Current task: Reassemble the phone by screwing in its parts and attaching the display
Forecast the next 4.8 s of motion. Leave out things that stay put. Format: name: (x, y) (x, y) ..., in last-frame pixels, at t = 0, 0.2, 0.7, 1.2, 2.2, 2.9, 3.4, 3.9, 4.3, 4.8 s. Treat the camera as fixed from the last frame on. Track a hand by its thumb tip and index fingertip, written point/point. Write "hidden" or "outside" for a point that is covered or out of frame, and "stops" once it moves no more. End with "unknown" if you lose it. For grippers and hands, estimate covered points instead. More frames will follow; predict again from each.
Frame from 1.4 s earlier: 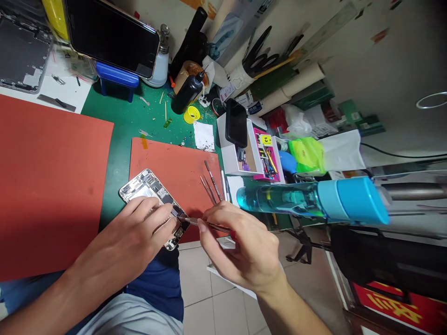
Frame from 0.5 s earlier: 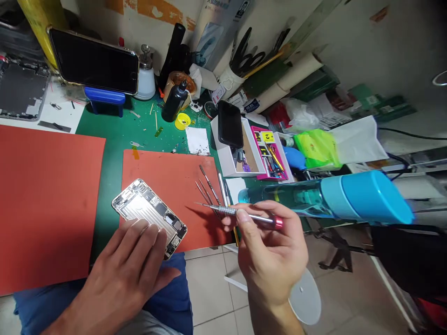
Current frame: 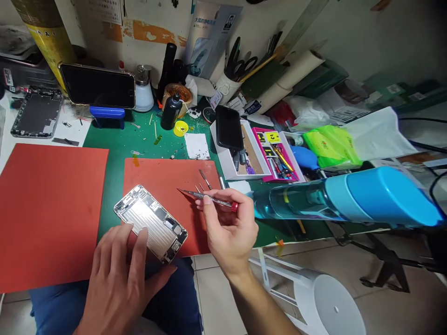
silver screwdriver with red cap: (210, 199) (217, 206) (194, 237) (200, 246) (227, 231) (222, 220) (221, 220) (226, 226) (225, 227) (208, 218)
left hand: (161, 255)/(145, 231) (161, 257)/(147, 233) (152, 246)/(158, 246) (152, 247)/(160, 255) (156, 244)/(168, 231) (158, 249)/(167, 227) (163, 247)/(168, 227) (174, 239)/(177, 216) (170, 242)/(174, 222) (165, 256)/(173, 241)
right hand: (204, 200)/(215, 193) (211, 204)/(222, 200) (202, 229)/(209, 224) (201, 241)/(212, 236) (221, 231)/(238, 225) (215, 225)/(235, 211) (212, 225)/(234, 210) (214, 224)/(224, 219) (214, 227)/(227, 216) (207, 225)/(216, 200)

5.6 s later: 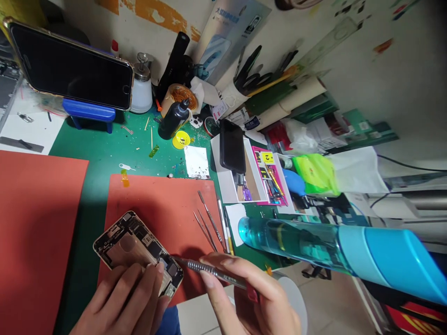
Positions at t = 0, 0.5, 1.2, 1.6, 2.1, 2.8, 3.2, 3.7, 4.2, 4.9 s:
silver screwdriver with red cap: (215, 274) (204, 280) (195, 277) (195, 280) (198, 279) (195, 277) (194, 279) (225, 317) (214, 303) (194, 303)
right hand: (207, 276)/(216, 261) (197, 282)/(193, 274) (190, 272)/(183, 279) (190, 273)/(183, 282) (188, 271)/(188, 289) (191, 271)/(187, 288) (189, 269)/(188, 289) (216, 295)/(222, 318) (203, 289)/(208, 306) (197, 308)/(191, 329)

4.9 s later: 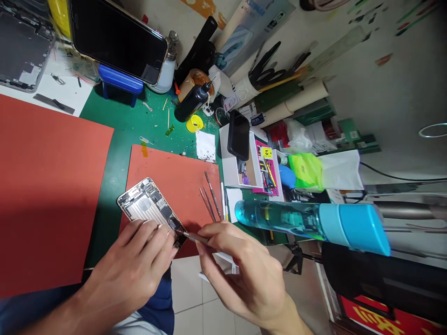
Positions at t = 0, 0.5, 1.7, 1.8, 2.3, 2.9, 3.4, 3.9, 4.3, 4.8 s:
silver screwdriver with red cap: (205, 241) (204, 240) (225, 258) (225, 259) (216, 259) (220, 261) (220, 261) (221, 262) (208, 220) (200, 210)
left hand: (166, 253)/(174, 236) (168, 253)/(173, 235) (162, 250)/(179, 237) (162, 251)/(179, 237) (163, 251)/(178, 236) (164, 250)/(178, 236) (163, 250)/(177, 237) (165, 248)/(178, 235) (129, 295)/(150, 285) (132, 242)/(172, 215)
right hand: (205, 247)/(204, 253) (202, 239)/(202, 249) (216, 247)/(222, 256) (215, 247)/(221, 256) (213, 264)/(210, 269) (207, 251)/(207, 256) (207, 249)/(207, 258) (207, 250)/(210, 263) (207, 228)/(208, 227) (215, 214)/(204, 209)

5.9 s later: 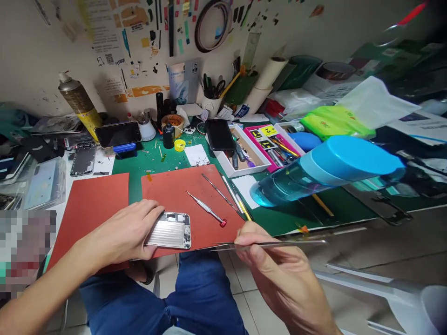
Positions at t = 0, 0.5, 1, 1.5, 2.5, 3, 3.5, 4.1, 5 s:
open phone chassis: (161, 230) (164, 234) (170, 232) stops
metal tweezers: (258, 245) (215, 241) (211, 233) (199, 232) (201, 242) (203, 243) (199, 246) (206, 250) (210, 255)
left hand: (151, 239)/(166, 217) (148, 234)/(170, 230) (156, 251)/(170, 238) (166, 249)/(177, 243) (163, 249)/(177, 239) (162, 248)/(177, 239) (164, 251)/(179, 239) (164, 246)/(178, 235) (169, 250)/(180, 237)
right hand: (247, 243)/(237, 243) (210, 244)/(212, 239) (203, 237)/(210, 235) (195, 234)/(200, 232) (196, 246)/(193, 237) (197, 247)/(195, 239) (195, 246)/(191, 238) (197, 253)/(194, 243) (196, 255)/(197, 246)

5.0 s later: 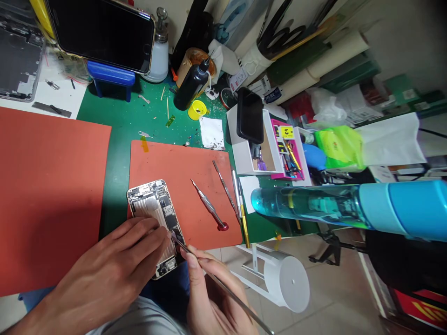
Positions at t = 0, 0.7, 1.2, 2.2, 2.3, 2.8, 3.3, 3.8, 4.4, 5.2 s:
open phone chassis: (155, 229) (157, 229) (156, 229) (157, 228) (156, 229) (157, 230) (157, 229) (155, 227) (153, 249) (146, 256)
metal tweezers: (222, 284) (204, 225) (203, 224) (201, 221) (199, 220) (200, 220) (199, 219) (198, 235) (219, 278) (213, 316)
left hand: (153, 258)/(171, 239) (147, 256)/(170, 240) (148, 253)/(171, 241) (152, 255)/(173, 240) (150, 256)/(172, 241) (150, 253)/(172, 240) (147, 256)/(169, 244) (133, 280)/(141, 270) (151, 299)/(136, 247) (161, 277)/(152, 256)
right hand: (186, 262)/(195, 258) (172, 226)/(178, 235) (174, 227)/(178, 235) (170, 230)/(179, 237) (170, 231)/(179, 237) (170, 233)/(180, 236) (171, 231)/(180, 235) (169, 244)/(178, 229) (168, 287)/(172, 250) (166, 290)/(167, 275)

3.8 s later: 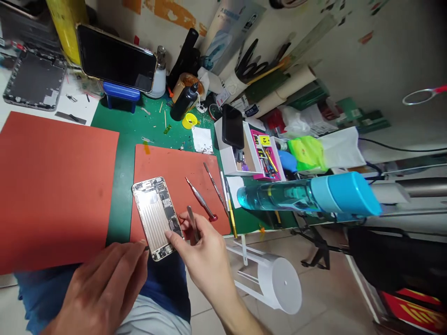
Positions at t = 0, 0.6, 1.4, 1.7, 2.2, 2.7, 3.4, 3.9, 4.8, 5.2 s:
open phone chassis: (157, 218) (157, 229) (152, 236) (150, 239) (146, 233) (149, 234) (157, 230) (158, 230) (165, 231) (165, 233)
metal tweezers: (193, 223) (210, 251) (206, 280) (207, 285) (206, 281) (214, 277) (195, 293) (195, 287) (218, 256) (216, 265)
left hand: (140, 257)/(147, 247) (157, 265)/(142, 230) (164, 250)/(156, 238) (163, 254)/(154, 241) (162, 253)/(153, 234) (165, 249)/(154, 232) (172, 249)/(160, 238) (171, 248)/(162, 237) (173, 246)/(164, 235) (170, 246)/(164, 235)
right hand: (169, 231)/(176, 220) (171, 256)/(172, 235) (168, 262)/(169, 251) (168, 262)/(169, 254) (168, 264)/(167, 252) (178, 260)/(172, 255) (187, 259)/(178, 254) (192, 259)/(174, 252) (189, 244)/(181, 243) (186, 245)/(180, 251)

